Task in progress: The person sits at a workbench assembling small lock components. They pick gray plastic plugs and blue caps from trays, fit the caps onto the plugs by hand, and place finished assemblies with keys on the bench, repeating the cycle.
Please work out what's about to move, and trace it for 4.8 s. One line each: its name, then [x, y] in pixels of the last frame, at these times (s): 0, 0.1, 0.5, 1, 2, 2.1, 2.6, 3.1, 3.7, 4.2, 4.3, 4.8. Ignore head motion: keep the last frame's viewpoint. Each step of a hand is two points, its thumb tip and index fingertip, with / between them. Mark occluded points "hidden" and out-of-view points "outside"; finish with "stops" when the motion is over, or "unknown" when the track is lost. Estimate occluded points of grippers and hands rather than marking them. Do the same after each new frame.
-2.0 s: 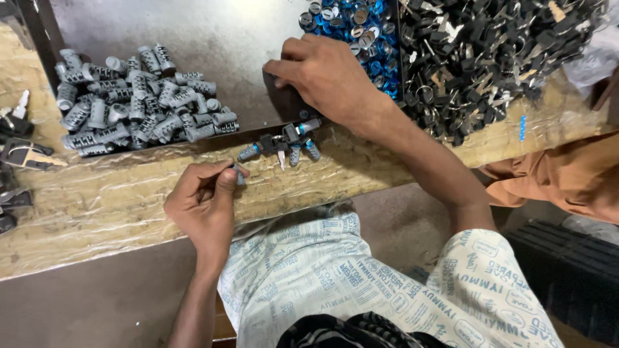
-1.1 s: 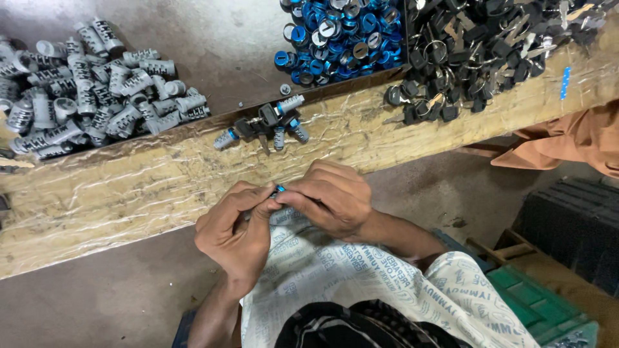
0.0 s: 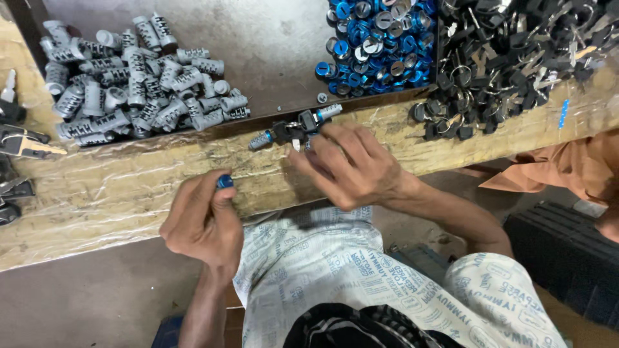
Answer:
blue lock cap: [224, 181] [214, 176] [203, 177] [242, 177] [271, 154] [272, 155] [261, 145] [251, 135] stops
bunch of keys with lock plugs: [298, 129] [292, 127] [290, 126] [338, 152] [282, 157] [284, 154] [292, 137] [286, 135] stops
left hand: [230, 180]/[226, 170] [214, 175]/[210, 165] [203, 175]/[199, 166] [245, 175]/[244, 167] [265, 159]/[264, 147] [266, 158]/[267, 150] [263, 148]/[259, 130] [250, 173]/[263, 166] [212, 149]/[214, 145] [199, 144]/[205, 145] stops
right hand: [307, 158]/[289, 147] [311, 149]/[290, 133] [315, 150]/[288, 141] [355, 147]/[338, 130] [280, 143]/[266, 134] [273, 144]/[260, 132] outside [275, 165]/[270, 158] outside outside outside outside

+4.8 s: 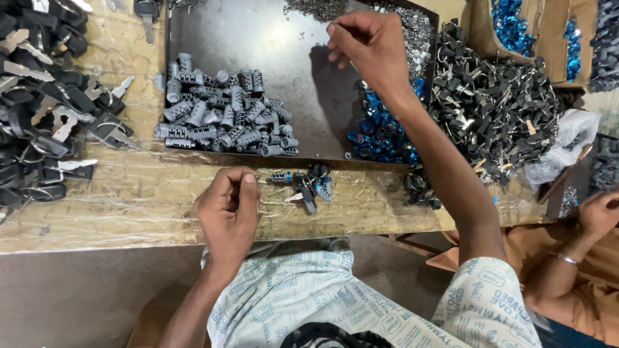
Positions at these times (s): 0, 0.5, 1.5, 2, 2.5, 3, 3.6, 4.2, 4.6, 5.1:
left hand: [251, 176]/[255, 180] [249, 179]/[253, 183] [254, 177]/[256, 179] [306, 200]/[310, 202] [331, 210]/[329, 207] [284, 188]/[286, 191] [260, 174]/[261, 178] [260, 175]/[262, 179] [261, 182]/[269, 189] [304, 209]/[311, 209]
right hand: [331, 30]/[329, 34] [335, 49]/[334, 41] [327, 55]/[329, 54] [353, 184]/[346, 187] [345, 207]/[346, 204] [305, 165]/[313, 159] [254, 19]/[236, 6] [260, 16]/[256, 11] [313, 136]/[316, 133] [320, 215]/[333, 209]

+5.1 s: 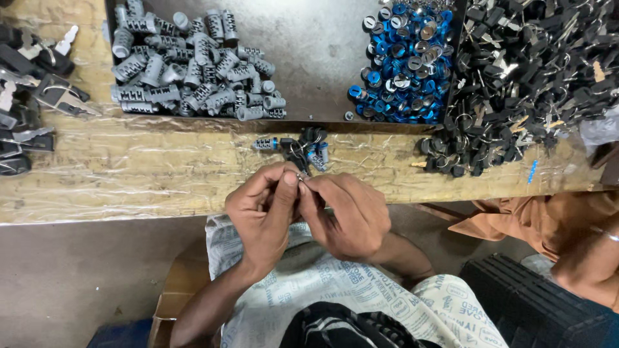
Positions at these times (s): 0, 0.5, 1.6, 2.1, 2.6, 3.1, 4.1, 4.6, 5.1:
gray plastic lock plug: hidden hidden [308, 156] [326, 203] [330, 214] [331, 208] [211, 148] [213, 146] [302, 171]
blue lock cap: hidden hidden hidden hidden hidden hidden [332, 18] [328, 12] [334, 162]
left hand: [289, 176]/[297, 177] [290, 180]/[294, 176] [276, 176]/[284, 184] [309, 201]/[311, 208] [319, 212]/[315, 214] [336, 220]/[328, 200] [207, 146]/[202, 139] [206, 142]/[206, 136] [297, 175]/[299, 168]
right hand: [303, 184]/[314, 178] [302, 187]/[299, 172] [310, 153]/[311, 131] [326, 214]/[332, 195] [329, 219]/[342, 206] [334, 220]/[344, 203] [345, 41]/[344, 14] [327, 32]/[333, 14] [332, 175]/[341, 164]

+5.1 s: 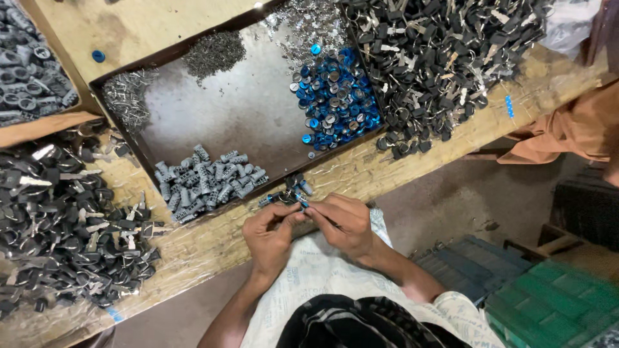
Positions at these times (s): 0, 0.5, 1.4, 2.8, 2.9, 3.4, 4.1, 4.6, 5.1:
bunch of keys with lock plugs: [293, 190] [293, 190] [293, 190] [335, 248] [353, 245] [364, 232] [375, 218] [383, 227] [370, 225]
gray plastic lock plug: [299, 210] hidden hidden [298, 273] [299, 272] [331, 247] [364, 221] [375, 230] [360, 228]
blue lock cap: [305, 205] [305, 210] [305, 218] [299, 266] [301, 266] [327, 248] [375, 221] [384, 231] [369, 228]
left hand: [297, 213]/[295, 209] [329, 225]/[327, 208] [305, 222]/[303, 216] [303, 275]/[301, 252] [311, 272]/[303, 253] [317, 252]/[320, 235] outside outside outside
right hand: [308, 212]/[308, 205] [333, 245]/[333, 219] [334, 214]/[333, 207] [338, 255]/[330, 244] [331, 261]/[331, 251] [330, 239]/[333, 237] [381, 213]/[375, 214] [389, 223]/[383, 225] [375, 221]/[369, 222]

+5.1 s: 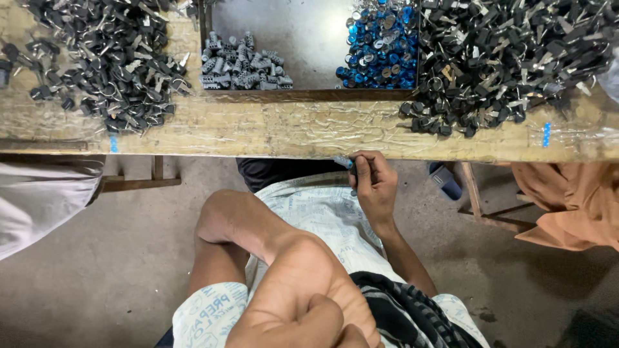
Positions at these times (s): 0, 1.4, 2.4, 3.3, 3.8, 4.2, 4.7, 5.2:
bunch of keys with lock plugs: [354, 176] [342, 152] stops
gray plastic lock plug: [341, 160] [330, 139] stops
blue lock cap: [350, 164] [339, 142] stops
left hand: outside [291, 297]/[272, 285] [310, 280]/[297, 271] [265, 273]/[257, 269] [287, 267]/[281, 265] [294, 262]/[290, 263] [262, 261]/[264, 265] [280, 257]/[283, 263]
right hand: [358, 158]/[353, 160] [345, 135]/[340, 137] stops

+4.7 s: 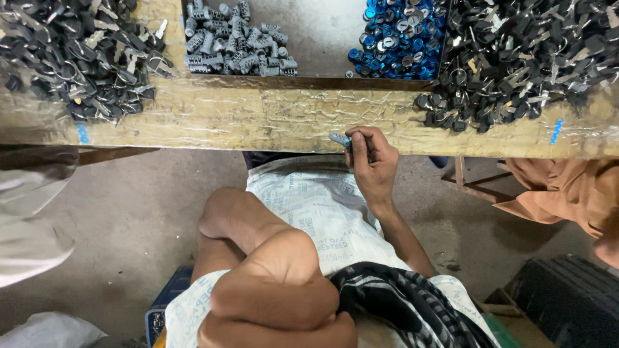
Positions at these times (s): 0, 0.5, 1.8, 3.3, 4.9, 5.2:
bunch of keys with lock plugs: [351, 154] [352, 151] [349, 149] [348, 166] hidden hidden
gray plastic lock plug: [338, 138] [339, 137] [335, 135] [338, 152] hidden hidden
blue lock cap: [347, 142] [348, 141] [345, 139] [346, 155] hidden hidden
left hand: [307, 337]/[303, 328] [324, 330]/[321, 322] [338, 312]/[335, 304] [397, 274]/[419, 264] [285, 106]/[285, 102] [285, 101]/[286, 95]
right hand: [354, 135]/[349, 136] [356, 133]/[351, 134] [352, 131]/[347, 131] [351, 149]/[347, 146] unknown

